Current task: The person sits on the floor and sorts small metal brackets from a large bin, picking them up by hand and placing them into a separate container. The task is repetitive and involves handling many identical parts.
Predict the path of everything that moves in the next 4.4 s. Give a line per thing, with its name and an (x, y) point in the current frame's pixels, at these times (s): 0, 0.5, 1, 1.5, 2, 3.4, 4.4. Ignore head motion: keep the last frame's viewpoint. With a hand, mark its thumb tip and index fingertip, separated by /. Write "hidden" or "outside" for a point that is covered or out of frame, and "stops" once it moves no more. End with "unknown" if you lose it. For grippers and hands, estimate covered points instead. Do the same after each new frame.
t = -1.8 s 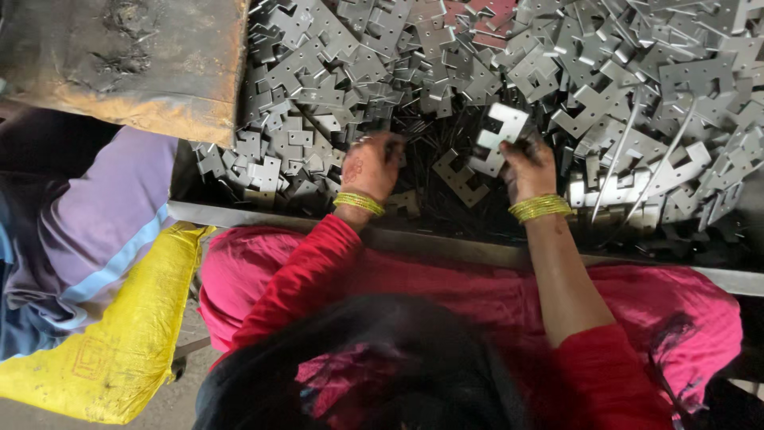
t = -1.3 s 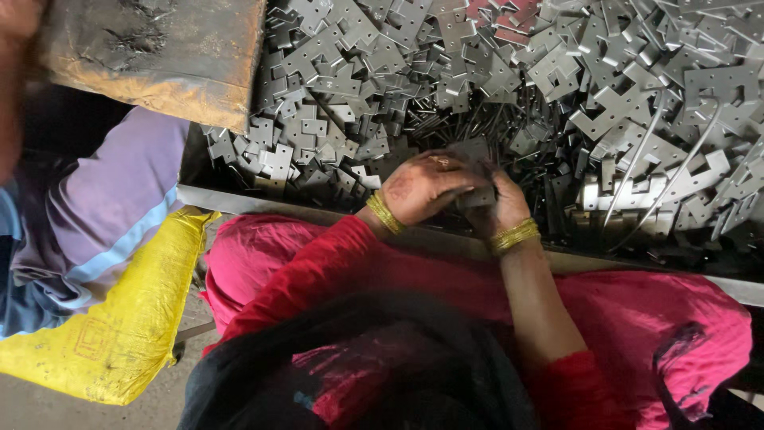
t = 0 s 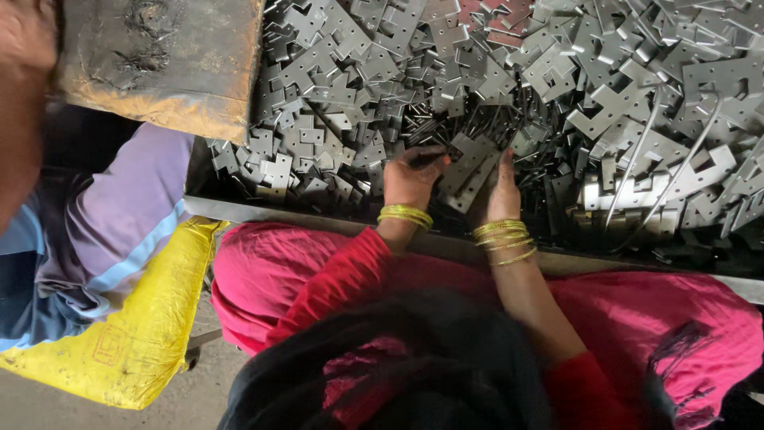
steel hinge plate: (468, 171) (329, 117) (187, 48) hidden hidden hidden hidden
steel hinge plate: hidden hidden hidden hidden hidden (480, 163) (309, 72)
left hand: (451, 159)/(445, 147) (309, 126)/(311, 119) (308, 93)/(272, 67) (427, 153)/(426, 149) (375, 158)/(382, 145) (457, 161)/(449, 150) (296, 86)/(292, 81)
right hand: (493, 161)/(476, 161) (450, 167)/(460, 156) (458, 178)/(476, 162) (448, 183)/(464, 150) (441, 178)/(450, 176) (506, 176)/(501, 181) (557, 176)/(574, 179)

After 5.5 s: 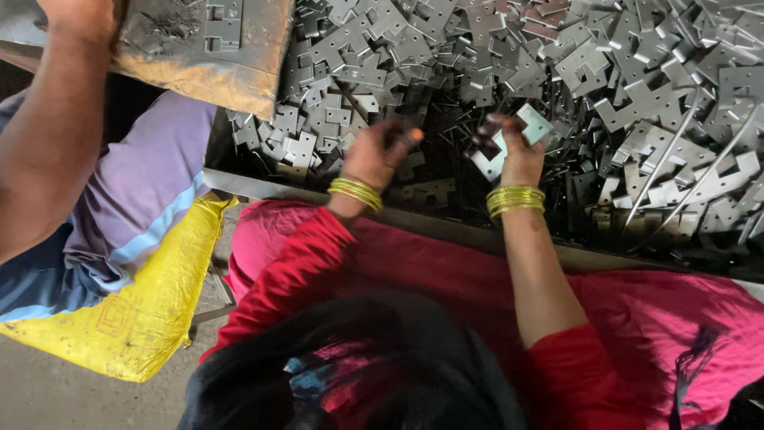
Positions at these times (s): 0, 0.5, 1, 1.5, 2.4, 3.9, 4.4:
steel hinge plate: (511, 141) (530, 167) (546, 187) (554, 190) (487, 169) (223, 28) hidden
left hand: (417, 143)/(410, 135) (426, 180)/(420, 180) (447, 181)/(447, 173) (476, 152)/(480, 142) (476, 174)/(469, 174) (357, 130)/(350, 108) (381, 146)/(384, 133)
right hand: (499, 127)/(489, 124) (465, 150)/(476, 150) (553, 172)/(544, 164) (533, 183)/(531, 175) (631, 152)/(640, 143) (531, 155)/(535, 139) (458, 151)/(462, 163)

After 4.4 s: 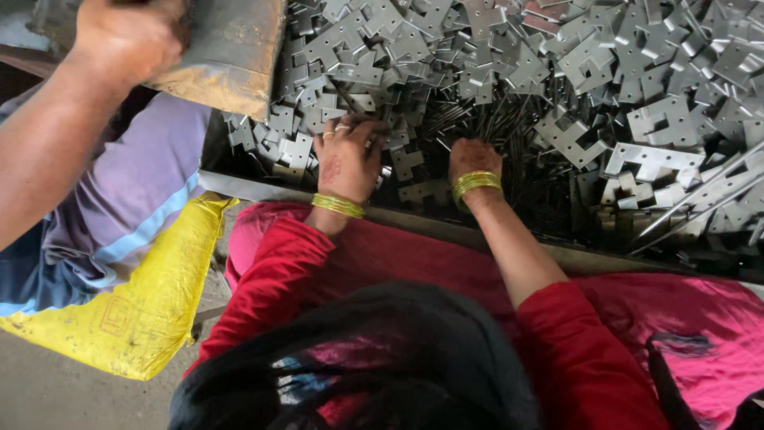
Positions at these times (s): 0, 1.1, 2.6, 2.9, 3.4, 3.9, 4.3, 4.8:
steel hinge plate: hidden hidden hidden (579, 132) (547, 186) (585, 186) (541, 191) (512, 170)
left hand: (380, 145)/(382, 132) (511, 140)/(502, 130) (391, 159)/(399, 142) (462, 180)/(461, 178) (455, 183)/(456, 175) (452, 147)/(451, 148) (460, 173)/(454, 165) (499, 174)/(480, 160)
right hand: (461, 147)/(465, 159) (553, 156)/(524, 157) (491, 132)/(493, 134) (562, 142)/(575, 136) (549, 164)/(554, 157) (578, 175)/(583, 168) (540, 174)/(540, 168) (511, 156)/(508, 156)

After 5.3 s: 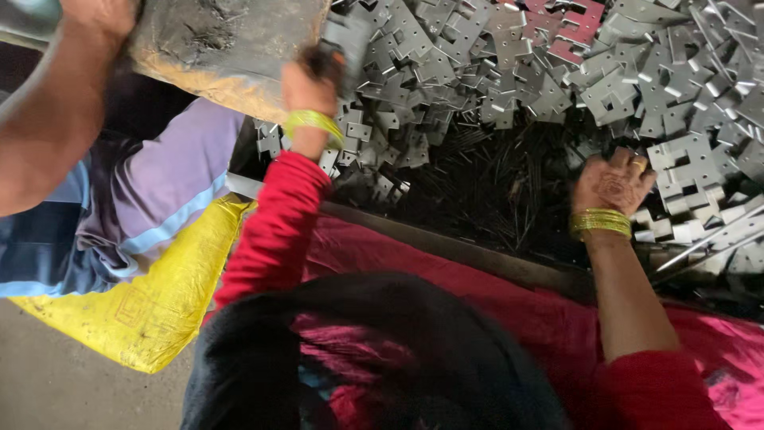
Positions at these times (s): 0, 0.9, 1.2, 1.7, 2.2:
steel hinge plate: (347, 45) (258, 16) hidden hidden hidden
steel hinge plate: hidden (555, 167) (582, 161) (624, 151) (569, 223)
left hand: (335, 67)/(329, 61) (498, 195)/(497, 192) (405, 131)/(399, 109) (466, 143)/(466, 138) (487, 147)/(488, 139)
right hand: (591, 178)/(598, 182) (567, 162)/(558, 143) (541, 166)/(539, 157) (599, 146)/(598, 152) (576, 204)/(573, 197)

